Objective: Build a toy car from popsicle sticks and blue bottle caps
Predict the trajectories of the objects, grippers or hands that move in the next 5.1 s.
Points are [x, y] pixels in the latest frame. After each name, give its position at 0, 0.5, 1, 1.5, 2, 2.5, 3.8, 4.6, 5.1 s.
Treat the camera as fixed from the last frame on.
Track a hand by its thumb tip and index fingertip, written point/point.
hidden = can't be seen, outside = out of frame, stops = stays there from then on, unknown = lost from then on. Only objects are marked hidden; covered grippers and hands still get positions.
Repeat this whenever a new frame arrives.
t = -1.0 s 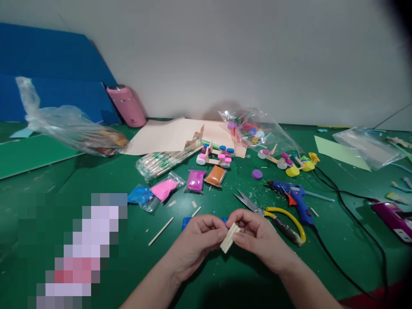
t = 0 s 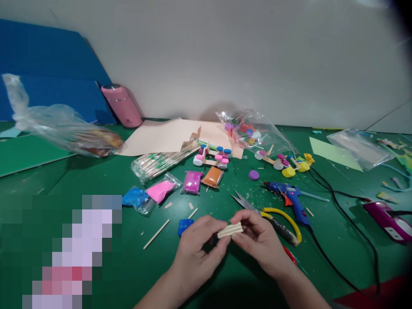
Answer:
bundle of short wooden sticks: [230, 230] [230, 230] [230, 230] [230, 230] [230, 231] [233, 233] [231, 269] [237, 260] [241, 261]
left hand: [228, 237]/[233, 231] [227, 236]/[233, 232] [227, 237]/[233, 232] [227, 237]/[233, 232] [227, 237]/[233, 233] [231, 239]/[235, 234] [236, 283]/[228, 285] [233, 273]/[232, 275] [241, 281]/[238, 283]
right hand: [233, 236]/[232, 224] [233, 236]/[231, 226] [232, 236]/[231, 226] [232, 236]/[231, 225] [233, 236]/[233, 226] [237, 241]/[235, 229] [236, 269]/[230, 258] [235, 265]/[226, 259] [241, 264]/[234, 265]

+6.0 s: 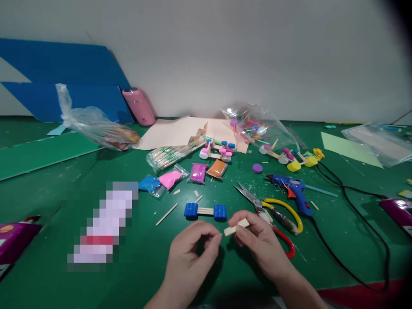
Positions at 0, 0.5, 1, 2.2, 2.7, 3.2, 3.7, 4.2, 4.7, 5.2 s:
bundle of short wooden sticks: [236, 227] [254, 213] [235, 212] [230, 205] [218, 201] [218, 198] [209, 199] [204, 198] stops
stick car chassis with blue bottle caps: [205, 211] [205, 211] [205, 212] hidden hidden [220, 214] stops
left hand: [218, 236]/[221, 245] [169, 231]/[166, 243] [188, 221]/[188, 202] [220, 219]/[226, 211] [217, 209]/[222, 215] [206, 201]/[215, 216] [213, 206]/[216, 210] [209, 202]/[214, 207] [204, 199]/[207, 205] [206, 199]/[204, 207]
right hand: [235, 227]/[231, 226] [253, 213]/[248, 211] [232, 213]/[229, 214] [222, 208]/[220, 206] [217, 204]/[216, 202] [216, 189]/[221, 200] [208, 201]/[206, 200] [208, 205]/[206, 206] [208, 207]/[209, 214] [228, 199]/[224, 198]

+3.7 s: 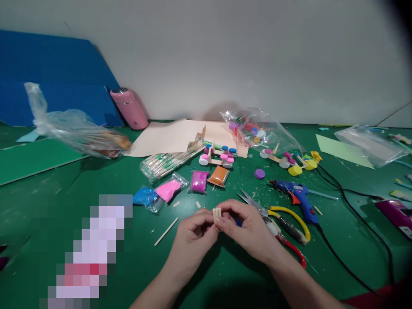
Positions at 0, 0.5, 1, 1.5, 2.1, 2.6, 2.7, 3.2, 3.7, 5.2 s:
bundle of short wooden sticks: [218, 215] [212, 215] [212, 216] [210, 217] [210, 216] [221, 235] [226, 237] [244, 243] [245, 238] [230, 225]
left hand: [223, 223]/[227, 228] [218, 220]/[224, 225] [212, 216]/[216, 223] [214, 215]/[213, 225] [211, 221]/[216, 217] [223, 226]/[223, 244] [228, 225]/[229, 245] [238, 228]/[242, 251] [250, 246]/[256, 251] [238, 221]/[236, 228]
right hand: [217, 220]/[215, 217] [217, 223]/[214, 223] [217, 225]/[218, 232] [238, 214]/[233, 212] [344, 205]/[368, 198] [309, 205]/[316, 196] [296, 215]/[298, 203] [247, 248]/[241, 250] [246, 242]/[237, 234] [272, 226]/[265, 218]

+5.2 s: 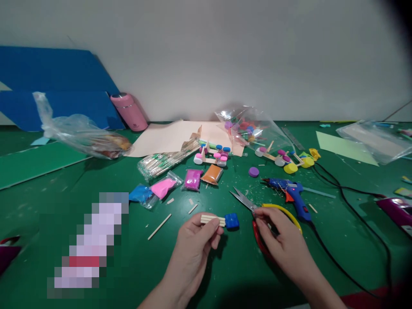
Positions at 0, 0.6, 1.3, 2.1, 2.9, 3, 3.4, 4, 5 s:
scissors with red and yellow handles: [261, 215] [263, 216] [254, 244] [254, 247] [255, 247] [255, 247] [255, 247] [261, 244] [257, 249]
left hand: [221, 217]/[219, 223] [213, 216]/[213, 224] [217, 217]/[219, 226] [220, 220]/[220, 228] [220, 221]/[221, 231] [220, 221]/[220, 231] [222, 222]/[220, 232] [219, 220]/[221, 232] [219, 222]/[217, 235]
right hand: [258, 222]/[253, 215] [281, 235]/[275, 214] [263, 283]/[253, 229] [257, 276]/[250, 233] [259, 278]/[249, 231] [259, 276]/[249, 231] [256, 274]/[250, 233] [260, 269]/[254, 236] [258, 271]/[252, 241]

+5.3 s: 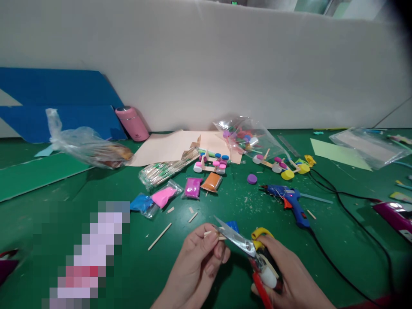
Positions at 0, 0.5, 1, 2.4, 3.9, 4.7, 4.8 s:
bundle of short wooden sticks: [216, 235] [215, 235] [215, 233] [230, 237] [227, 237] stops
scissors with red and yellow handles: [257, 257] [258, 257] [263, 230] [266, 222] stops
blue hot glue gun: [288, 197] [288, 197] [288, 197] [288, 197] [292, 195] [282, 234] [281, 234]
left hand: [218, 229]/[217, 243] [218, 229]/[217, 242] [221, 231]/[219, 237] [236, 240]/[238, 245] [226, 238]/[235, 246] [228, 240]/[235, 251] [229, 239]/[236, 251]
right hand: [258, 278]/[252, 250] [258, 275]/[253, 248] [267, 246]/[265, 227] [241, 235]/[238, 243] [304, 212]/[297, 211] [291, 263]/[278, 237] [291, 266]/[275, 239]

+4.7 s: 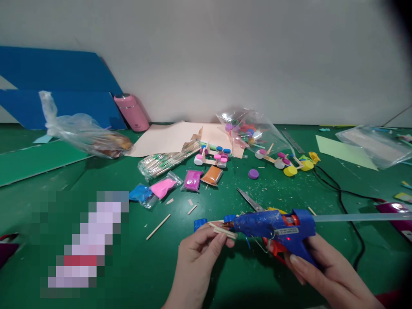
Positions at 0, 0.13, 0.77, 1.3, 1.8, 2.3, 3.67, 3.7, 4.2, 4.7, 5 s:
bundle of short wooden sticks: [223, 231] [224, 231] [224, 230] [221, 230] [222, 232] [222, 231] [215, 226] [215, 226] [220, 230] [224, 232] [225, 233]
blue hot glue gun: [283, 230] [283, 230] [283, 231] [287, 233] [287, 234] [286, 233] [293, 233] [293, 233] [287, 231] [283, 230] [282, 229]
left hand: [227, 233]/[234, 245] [228, 233]/[235, 245] [228, 233]/[235, 246] [222, 232]/[229, 246] [225, 234]/[232, 248] [222, 232]/[230, 248] [217, 228]/[224, 240] [217, 228]/[224, 240] [223, 232]/[231, 248] [226, 235]/[234, 251] [226, 235]/[234, 252]
right hand: [291, 259]/[277, 233] [290, 261]/[274, 234] [289, 260]/[277, 240] [295, 262]/[287, 250] [294, 262]/[284, 246] [294, 260]/[287, 251] [298, 261]/[291, 246] [298, 261]/[291, 246] [294, 257]/[288, 248] [289, 256]/[285, 249] [287, 255]/[277, 246]

